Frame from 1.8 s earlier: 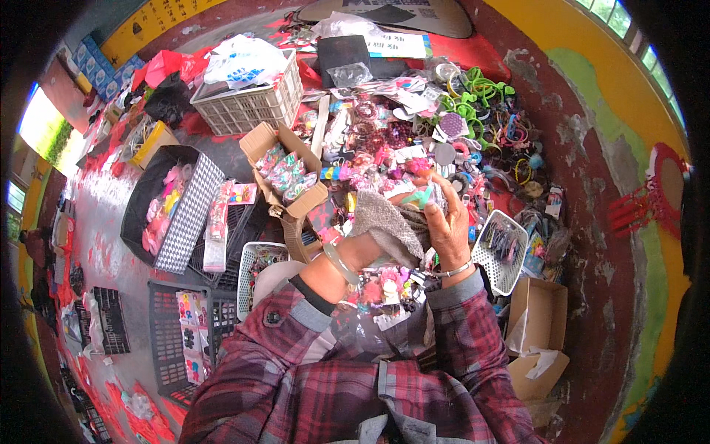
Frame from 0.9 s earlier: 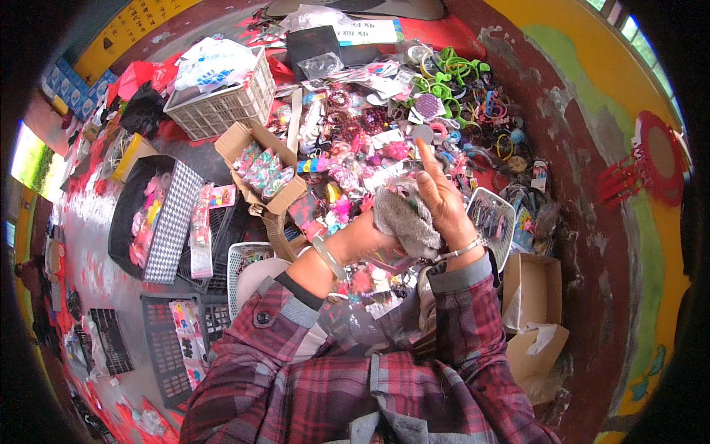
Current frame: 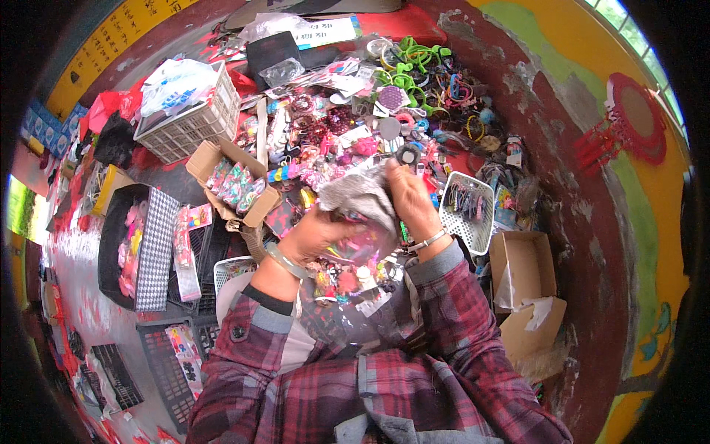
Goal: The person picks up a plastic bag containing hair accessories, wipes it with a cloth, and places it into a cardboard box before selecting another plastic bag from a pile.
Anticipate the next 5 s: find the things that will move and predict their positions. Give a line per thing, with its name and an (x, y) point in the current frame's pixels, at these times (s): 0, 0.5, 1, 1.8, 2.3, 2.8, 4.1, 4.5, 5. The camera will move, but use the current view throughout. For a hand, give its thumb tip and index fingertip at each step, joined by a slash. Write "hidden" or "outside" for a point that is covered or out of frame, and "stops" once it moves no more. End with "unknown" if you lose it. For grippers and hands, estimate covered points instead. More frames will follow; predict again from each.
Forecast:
clear zip bag of colorful hair clips: (357, 235) (355, 221) (330, 190) (331, 176) (360, 196) (318, 176) (330, 179) (352, 202) (332, 194)
grey cloth: (359, 198) (358, 187) (383, 171) (356, 191) (392, 195) (347, 196) (338, 200) (373, 197) (346, 198)
left hand: (363, 231)/(366, 194) (370, 239)/(370, 202) (326, 184)/(325, 168) (338, 191)/(332, 169) (361, 203)/(357, 172) (306, 172)/(316, 166) (311, 178)/(345, 171) (332, 186)/(353, 176) (324, 185)/(342, 174)
right hand: (382, 171)/(376, 186) (371, 173)/(379, 195) (432, 151)/(401, 143) (360, 185)/(372, 157) (405, 168)/(381, 174) (355, 190)/(352, 180) (346, 196)/(354, 163) (385, 167)/(371, 160) (356, 182)/(360, 158)

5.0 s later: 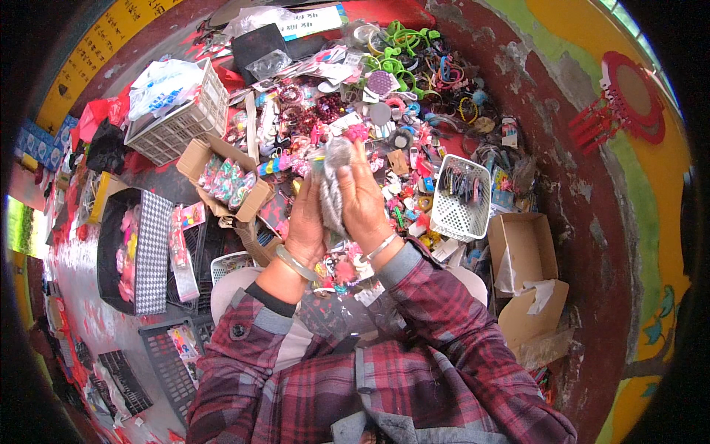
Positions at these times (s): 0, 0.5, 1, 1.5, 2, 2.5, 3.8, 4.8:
clear zip bag of colorful hair clips: (319, 183) (316, 179) (315, 174) (327, 181) (344, 225) (346, 215) (344, 225) (342, 216)
grey cloth: (334, 186) (382, 176) (342, 190) (407, 152) (341, 191) (355, 177) (354, 181) (368, 177)
left hand: (311, 175)/(329, 162) (276, 162)/(319, 151) (315, 172)/(334, 164) (310, 166)/(321, 153) (356, 211)/(356, 179) (354, 213)/(359, 183) (353, 215)/(360, 190) (340, 203)/(350, 186)
right hand: (343, 169)/(347, 144) (345, 175)/(354, 140) (354, 164)/(354, 169) (452, 128)/(416, 118) (343, 192)/(346, 154) (357, 172)/(365, 171) (354, 180)/(358, 176) (362, 175)/(359, 168)

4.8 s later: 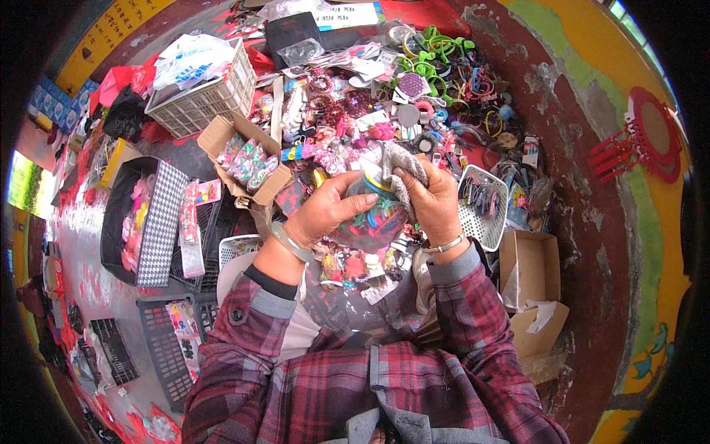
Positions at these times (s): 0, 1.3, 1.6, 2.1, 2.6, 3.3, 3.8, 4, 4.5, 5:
clear zip bag of colorful hair clips: (373, 211) (373, 196) (360, 191) (321, 158) (318, 159) (370, 185) (337, 164) (319, 153) (358, 170) (322, 178)
grey cloth: (403, 175) (420, 172) (415, 154) (331, 201) (404, 188) (398, 160) (352, 167) (324, 187) (387, 142) (332, 175)
left hand: (374, 197)/(383, 182) (373, 180)/(379, 161) (346, 161)/(351, 153) (298, 147)/(318, 142) (283, 140)/(309, 133) (343, 160)/(359, 152) (324, 149)/(347, 146) (301, 144)/(336, 139) (341, 161)/(362, 153) (300, 164)/(330, 159)
right hand: (397, 173)/(394, 165) (430, 154)/(421, 150) (419, 149)/(406, 143) (345, 231)/(321, 199) (429, 157)/(410, 149) (398, 162)/(390, 146) (358, 195)/(351, 170) (344, 216)/(329, 199) (395, 163)/(390, 138) (343, 213)/(323, 195)

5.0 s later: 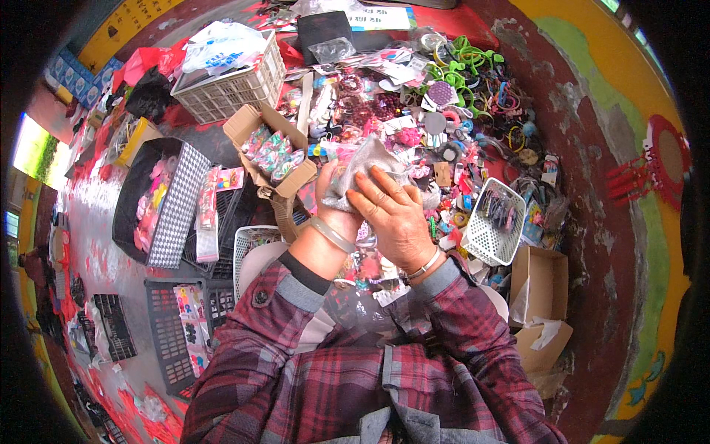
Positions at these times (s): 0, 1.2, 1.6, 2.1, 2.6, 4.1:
clear zip bag of colorful hair clips: (353, 175) (338, 155) (349, 159) (357, 155) (410, 198) (396, 215)
grey cloth: (366, 173) (458, 197) (466, 192) (458, 196) (468, 208) (463, 206)
left hand: (333, 160)/(363, 157) (316, 145)/(335, 132) (324, 147)/(346, 137) (333, 142)/(358, 132) (401, 197)/(411, 177) (401, 182)/(400, 190)
right hand: (373, 212)/(355, 192) (498, 161)/(474, 144) (498, 165)/(483, 153) (425, 184)/(444, 162) (432, 187)/(433, 164) (443, 194)/(439, 179)

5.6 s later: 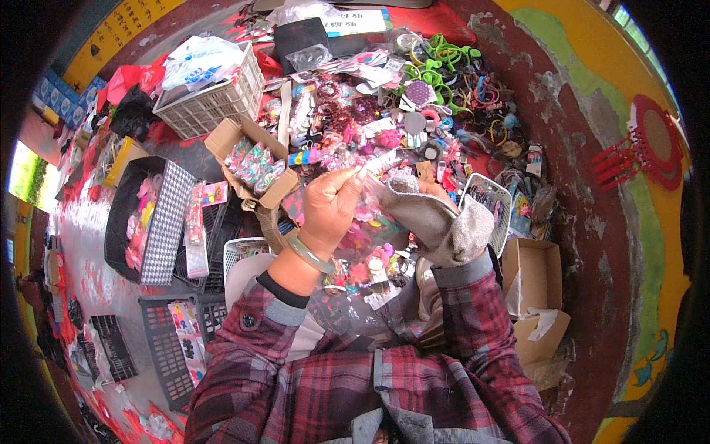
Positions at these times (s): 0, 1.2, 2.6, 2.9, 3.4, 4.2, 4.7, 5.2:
clear zip bag of colorful hair clips: (372, 213) (350, 194) (378, 182) (371, 168) (363, 170) (383, 193) (370, 183) (344, 168)
grey cloth: (437, 220) (436, 202) (450, 196) (430, 207) (425, 216) (432, 214) (427, 219) (411, 211)
left hand: (360, 176)/(362, 171) (309, 151)/(322, 151) (390, 203)/(394, 179) (385, 187)/(385, 163) (370, 178)/(367, 166) (390, 194)/(388, 174) (369, 172)/(372, 159) (323, 156)/(344, 147)
right hand: (393, 203)/(385, 195) (457, 180)/(437, 172) (466, 150)/(433, 172) (392, 202)/(396, 180) (406, 176)/(391, 178) (412, 173)/(402, 161) (403, 186)/(393, 181) (433, 162)/(381, 155)

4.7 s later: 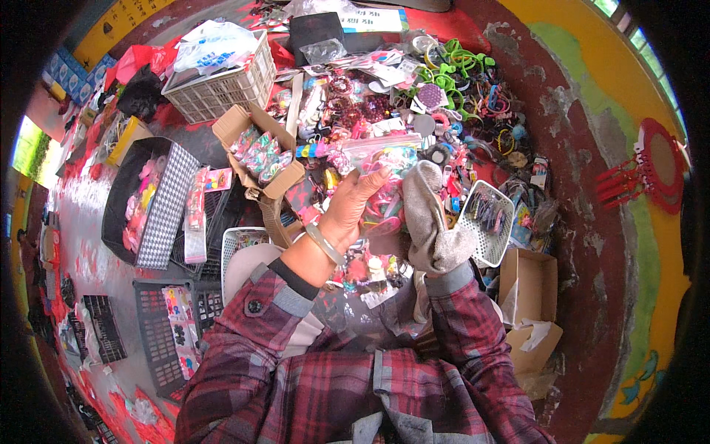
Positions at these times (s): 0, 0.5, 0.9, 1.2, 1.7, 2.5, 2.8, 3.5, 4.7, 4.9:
clear zip bag of colorful hair clips: (380, 182) (355, 164) (391, 170) (401, 168) (362, 183) (393, 210) (355, 177) (378, 195) (387, 173) (383, 171)
grey cloth: (433, 222) (420, 213) (435, 213) (451, 208) (442, 195) (427, 219) (380, 226) (416, 221) (440, 212) (436, 213)
left hand: (381, 170)/(383, 158) (335, 151)/(356, 143) (391, 180)/(392, 169) (368, 177)/(388, 175) (313, 147)/(366, 143) (395, 198)/(410, 180) (340, 161)/(376, 164) (357, 167)/(386, 165) (351, 156)/(384, 144) (390, 179)/(391, 164)
right hand: (412, 187)/(401, 181) (445, 165)/(394, 154) (411, 201)/(419, 173) (414, 185)/(434, 169) (495, 166)/(434, 146) (425, 175)/(408, 174) (370, 206)/(373, 183) (398, 199)/(399, 174) (433, 171)/(415, 153) (426, 181)/(421, 158)

